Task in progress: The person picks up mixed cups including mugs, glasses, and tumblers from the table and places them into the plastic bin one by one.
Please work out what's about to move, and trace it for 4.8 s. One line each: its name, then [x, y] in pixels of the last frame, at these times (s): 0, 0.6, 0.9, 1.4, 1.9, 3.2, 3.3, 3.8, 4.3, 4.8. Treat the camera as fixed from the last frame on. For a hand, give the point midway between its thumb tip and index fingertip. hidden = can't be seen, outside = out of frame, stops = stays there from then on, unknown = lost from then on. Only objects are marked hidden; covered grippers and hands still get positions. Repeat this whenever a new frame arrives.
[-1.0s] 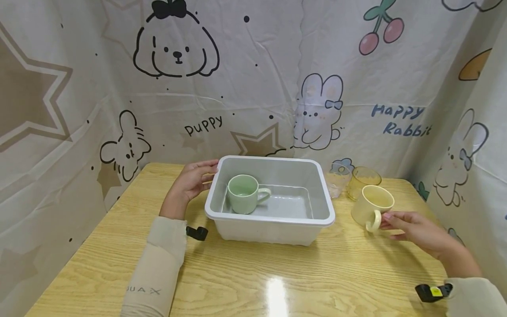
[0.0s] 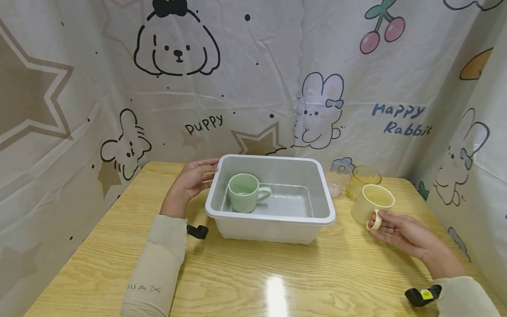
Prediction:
yellow mug: [373, 205] [375, 204] [376, 204] [376, 202] [377, 196] [356, 165] [354, 162] [336, 154] [310, 155] [288, 162]
right hand: [371, 214] [378, 213] [379, 214] [382, 213] [384, 206] [371, 171] [369, 169] [353, 160] [329, 159] [309, 165]

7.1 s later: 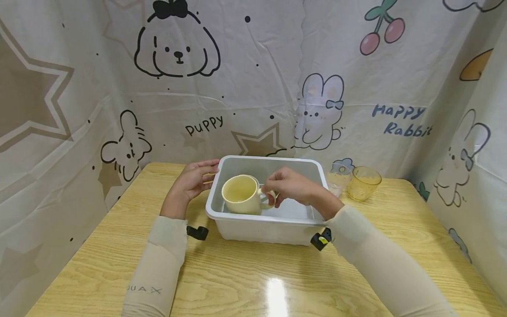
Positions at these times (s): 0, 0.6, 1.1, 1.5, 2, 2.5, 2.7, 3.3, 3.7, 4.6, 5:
yellow mug: [241, 195] [238, 202] [237, 203] [238, 206] [239, 205] [237, 205] [236, 205] [238, 205] stops
right hand: [265, 193] [261, 201] [261, 204] [262, 207] [264, 207] [260, 210] [260, 210] [261, 209] [261, 207] [267, 195] [272, 191]

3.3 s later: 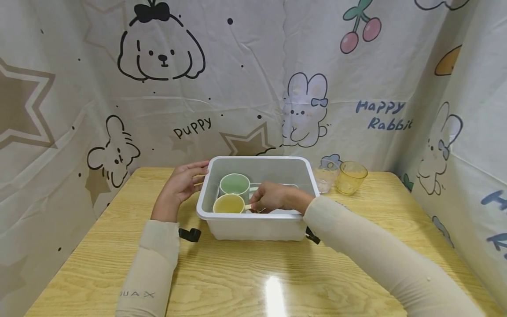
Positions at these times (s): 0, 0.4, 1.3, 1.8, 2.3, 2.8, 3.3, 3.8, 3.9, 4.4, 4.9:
right hand: [251, 208] [252, 206] [256, 193] [261, 189] [276, 175] [294, 165] [312, 160] [324, 164] [326, 164] [335, 167] [339, 170]

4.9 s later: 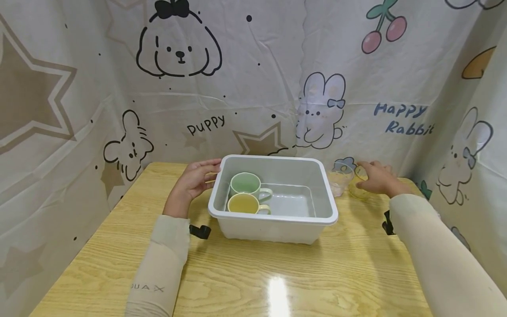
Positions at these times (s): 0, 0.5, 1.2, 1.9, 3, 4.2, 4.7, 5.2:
amber transparent tumbler: [364, 183] [364, 183] [369, 182] [370, 179] [370, 168] [375, 148] [368, 142] [346, 144]
right hand: [353, 174] [353, 174] [356, 177] [357, 174] [355, 165] [356, 141] [348, 135] [326, 138]

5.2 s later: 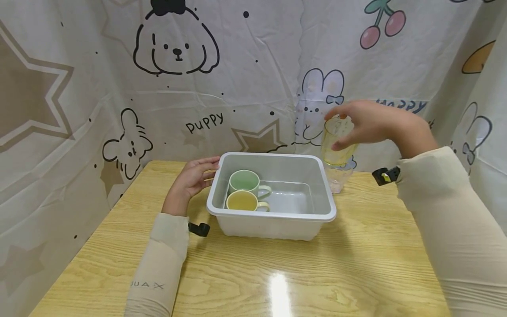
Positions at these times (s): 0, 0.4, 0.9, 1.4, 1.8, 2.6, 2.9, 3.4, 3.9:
amber transparent tumbler: [339, 142] [323, 145] [308, 156] [298, 168] [295, 176] [295, 181] [295, 185] [294, 188] [293, 191]
right hand: [324, 135] [309, 141] [297, 152] [289, 165] [286, 173] [286, 180] [286, 182] [286, 185] [286, 189]

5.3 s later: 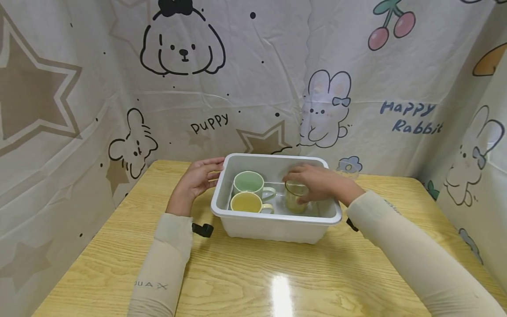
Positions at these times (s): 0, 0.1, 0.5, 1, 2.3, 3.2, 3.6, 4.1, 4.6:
right hand: [289, 190] [289, 190] [289, 185] [295, 174] [329, 157] [326, 168] [329, 170] [329, 173] [335, 174]

